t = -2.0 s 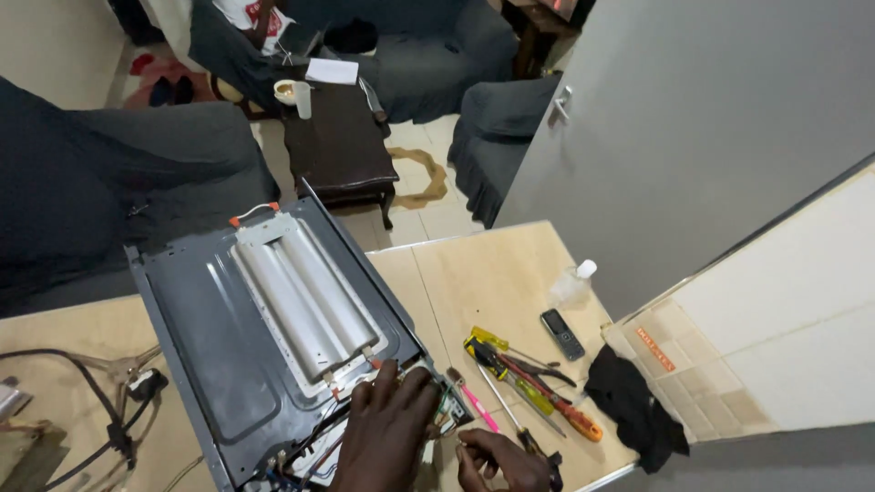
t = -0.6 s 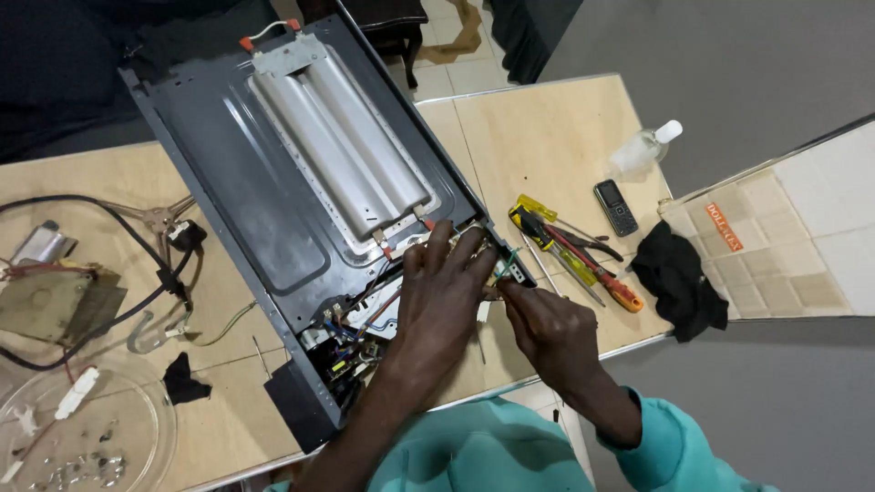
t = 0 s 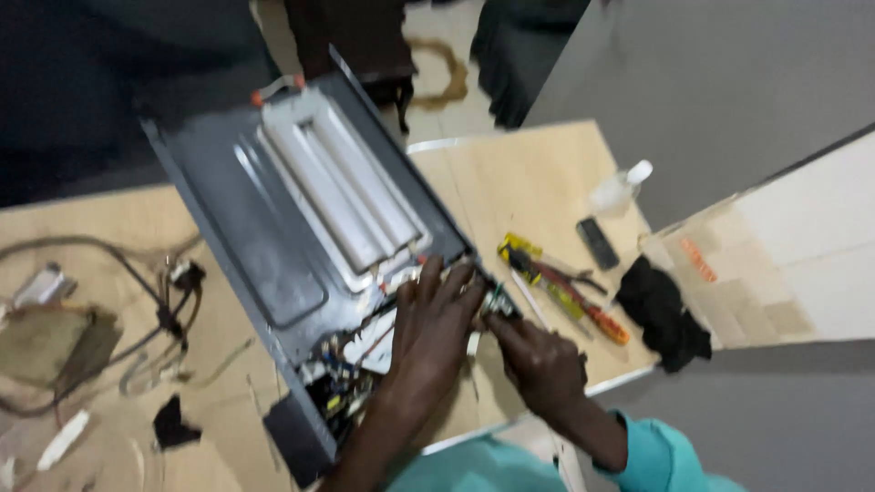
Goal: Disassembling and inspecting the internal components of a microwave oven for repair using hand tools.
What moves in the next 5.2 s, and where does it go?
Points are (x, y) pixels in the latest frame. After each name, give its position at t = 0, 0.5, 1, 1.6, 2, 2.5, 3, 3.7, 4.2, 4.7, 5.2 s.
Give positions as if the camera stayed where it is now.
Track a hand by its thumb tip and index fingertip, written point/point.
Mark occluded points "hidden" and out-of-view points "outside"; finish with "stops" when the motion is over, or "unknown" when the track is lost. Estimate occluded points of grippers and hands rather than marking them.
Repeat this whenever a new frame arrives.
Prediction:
left hand: (481, 317)/(484, 290) (483, 326)/(490, 290) (485, 329)/(489, 291) (477, 326)/(485, 292) (483, 324)/(482, 299) (485, 321)/(482, 301) (474, 333)/(485, 298) (472, 337)/(478, 301) (470, 337)/(476, 301) (468, 341)/(480, 288) (486, 402)/(504, 401)
right hand: (506, 342)/(489, 315) (513, 342)/(483, 318) (510, 337)/(489, 323) (515, 335)/(503, 320) (505, 337)/(486, 316) (502, 331)/(484, 310) (504, 339)/(487, 314) (499, 337)/(481, 316) (498, 331)/(486, 320) (512, 333)/(502, 326) (504, 395)/(493, 406)

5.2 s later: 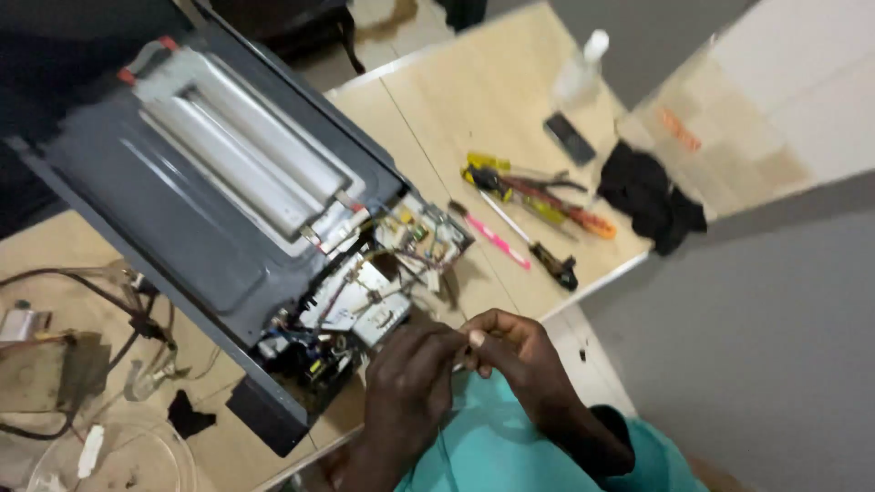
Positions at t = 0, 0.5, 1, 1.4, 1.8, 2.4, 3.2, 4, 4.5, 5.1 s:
long screwdriver with black and yellow handle: (528, 241) (528, 241) (532, 253) (560, 300) (578, 364) (580, 369) (571, 366) (582, 321) (582, 309) (589, 315)
small silver screw: (463, 348) (458, 345) (453, 342) (449, 339) (456, 316) (461, 316) (457, 305) (498, 260) (501, 262) (608, 282)
left hand: (446, 347)/(463, 343) (450, 364)/(451, 366) (455, 367)/(460, 369) (439, 338)/(448, 339) (446, 315)/(456, 320) (453, 316)/(460, 312) (452, 324)/(458, 301) (430, 272)/(382, 236) (454, 274)/(427, 233) (458, 307)/(440, 275)
right hand: (472, 334)/(465, 345) (531, 285)/(532, 283) (532, 265)/(542, 255) (586, 312)/(578, 300) (620, 374)/(610, 342) (620, 370)/(618, 338) (623, 365)/(611, 338) (635, 328)/(628, 316) (641, 324)/(619, 317) (625, 318)/(626, 341)

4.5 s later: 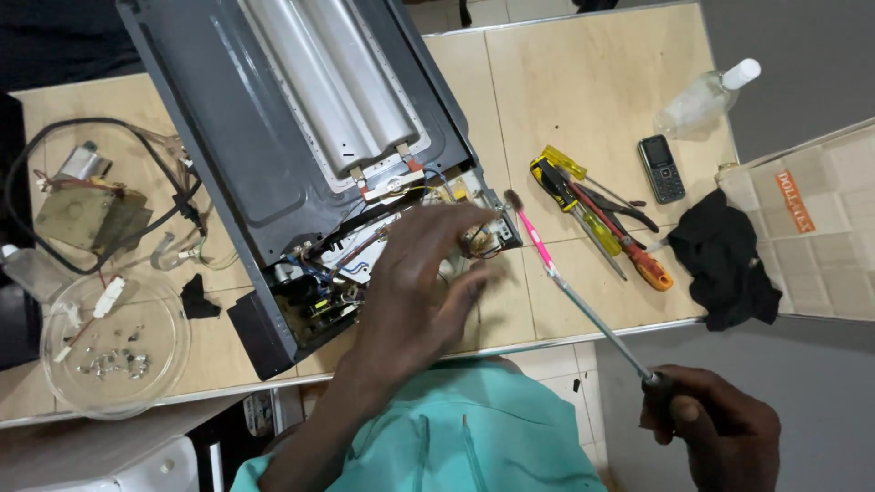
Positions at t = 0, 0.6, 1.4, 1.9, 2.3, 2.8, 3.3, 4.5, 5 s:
long screwdriver with black and yellow handle: (638, 369) (662, 386) (602, 354) (642, 345) (650, 338) (649, 342) (650, 332) (755, 325) (737, 368)
small silver screw: (551, 271) (656, 334) (636, 345) (681, 305) (569, 277) (552, 268) (546, 242) (560, 268) (547, 295)
left hand: (507, 272)/(496, 219) (501, 310)/(493, 268) (514, 334)/(496, 272) (488, 264)/(458, 184) (471, 256)/(456, 193) (482, 248)/(450, 197) (492, 252)/(464, 216) (466, 215)/(475, 198) (481, 235)/(468, 223)
right hand: (678, 395)/(654, 375) (660, 380)/(649, 400) (608, 353)/(576, 350) (635, 338)/(612, 362) (693, 351)/(658, 342) (692, 346)/(667, 336) (688, 355)/(672, 333) (874, 353)/(874, 327) (835, 433)/outside

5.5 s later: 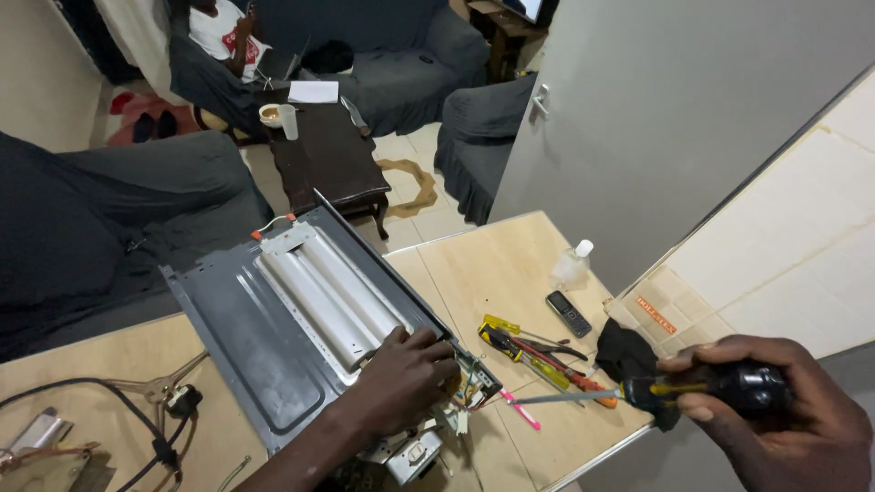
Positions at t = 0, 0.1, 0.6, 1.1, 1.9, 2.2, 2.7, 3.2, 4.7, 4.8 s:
long screwdriver with black and yellow handle: (626, 394) (615, 392) (568, 386) (535, 377) (523, 369) (516, 370) (501, 357) (511, 353) (507, 371) (503, 376)
small silver screw: (510, 402) (505, 401) (476, 393) (469, 381) hidden hidden hidden hidden hidden hidden
right hand: (684, 392)/(705, 357) (668, 394)/(695, 355) (612, 387)/(635, 349) (566, 395)/(592, 346) (536, 380)/(564, 339) (514, 391)/(542, 352) (504, 384)/(511, 337) (516, 368)/(514, 341) (510, 391)/(523, 353) (492, 372)/(555, 360)

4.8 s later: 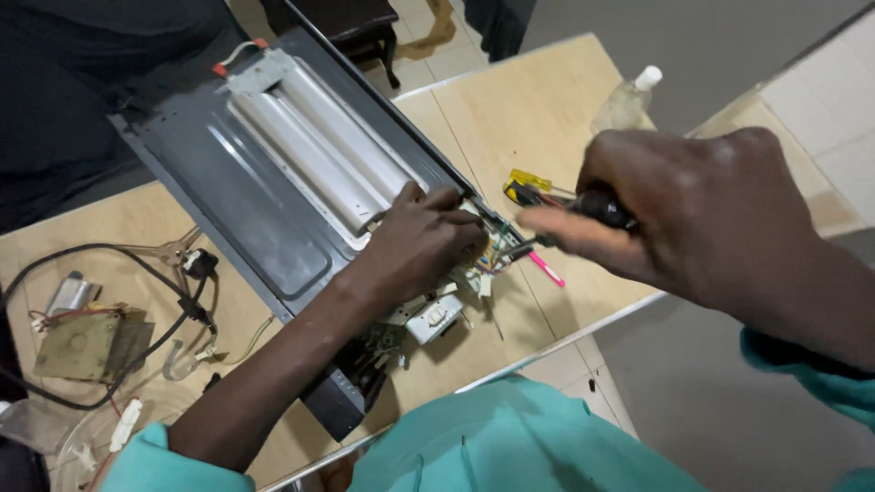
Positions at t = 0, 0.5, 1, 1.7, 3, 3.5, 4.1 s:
right hand: (535, 231)/(625, 214) (552, 202)/(572, 144) (595, 233)/(526, 190) (546, 209)/(627, 199) (548, 212)/(617, 175) (588, 233)/(544, 153) (570, 249)/(567, 195)

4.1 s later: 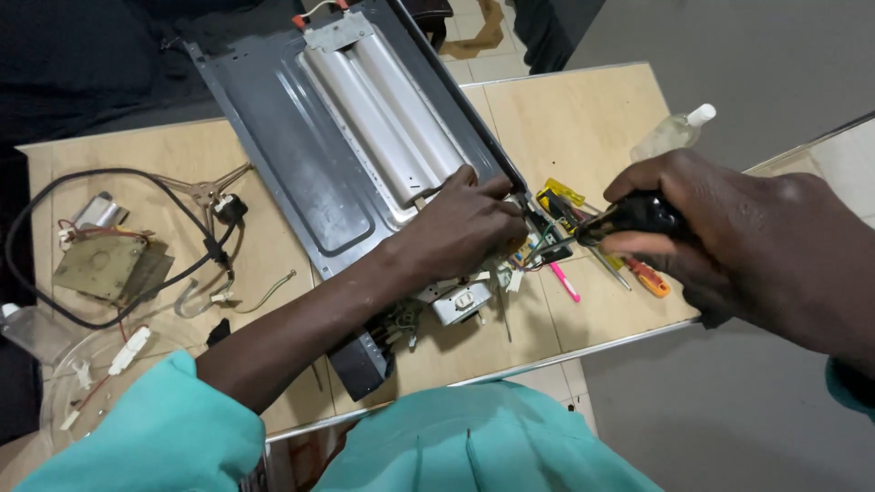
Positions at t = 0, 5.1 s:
long screwdriver with black and yellow handle: (591, 232) (524, 310)
left hand: (514, 248)/(500, 251) (106, 408)/(104, 399)
right hand: (620, 253)/(626, 201) (620, 258)/(607, 288)

